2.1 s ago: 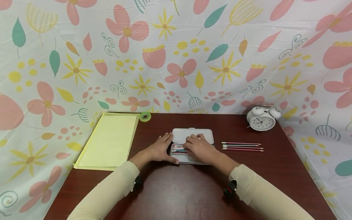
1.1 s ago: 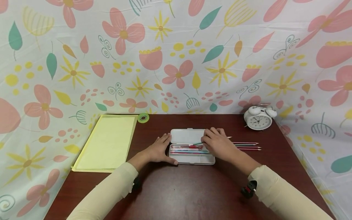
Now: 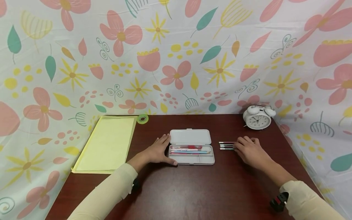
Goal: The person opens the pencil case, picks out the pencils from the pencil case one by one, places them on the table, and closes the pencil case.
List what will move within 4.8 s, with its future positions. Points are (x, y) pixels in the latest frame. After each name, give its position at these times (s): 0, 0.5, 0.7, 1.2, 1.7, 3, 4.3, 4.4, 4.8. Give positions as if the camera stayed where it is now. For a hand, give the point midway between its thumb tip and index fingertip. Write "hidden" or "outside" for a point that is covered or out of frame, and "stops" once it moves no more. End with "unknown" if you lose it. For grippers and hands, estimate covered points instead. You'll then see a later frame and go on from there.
right hand: (241, 150) (242, 151) (242, 151) (241, 150) (223, 148) (207, 152) (205, 151) (204, 151) (196, 150)

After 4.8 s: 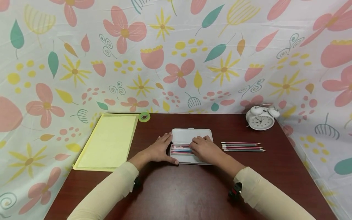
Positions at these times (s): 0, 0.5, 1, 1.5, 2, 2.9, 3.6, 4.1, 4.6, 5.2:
light blue pencil: (191, 150) (191, 150) (192, 149) (205, 143) (219, 143) (244, 148) (245, 151) stops
right hand: (198, 150) (190, 149) (192, 148) (203, 145) (216, 145) (242, 150) (244, 152) (244, 153) (239, 150) (215, 150)

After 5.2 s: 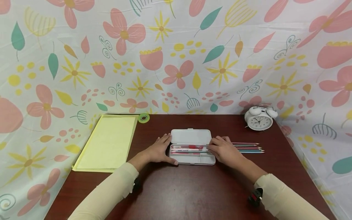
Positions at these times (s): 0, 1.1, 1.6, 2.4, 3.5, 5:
teal pencil: (191, 152) (191, 152) (191, 152) (191, 151) (214, 143) (246, 154)
right hand: (214, 150) (209, 151) (204, 151) (188, 150) (209, 145) (244, 155)

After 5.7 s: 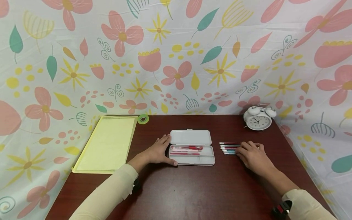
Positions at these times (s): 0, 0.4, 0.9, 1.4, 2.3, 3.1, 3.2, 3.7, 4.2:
white pencil case: (191, 148) (191, 148) (191, 148) (191, 148) (191, 148) (192, 147) (192, 148) (190, 155) hidden
right hand: (242, 154) (230, 152) (212, 157) (209, 156) (210, 130) (217, 130) (217, 132) (216, 158) unknown

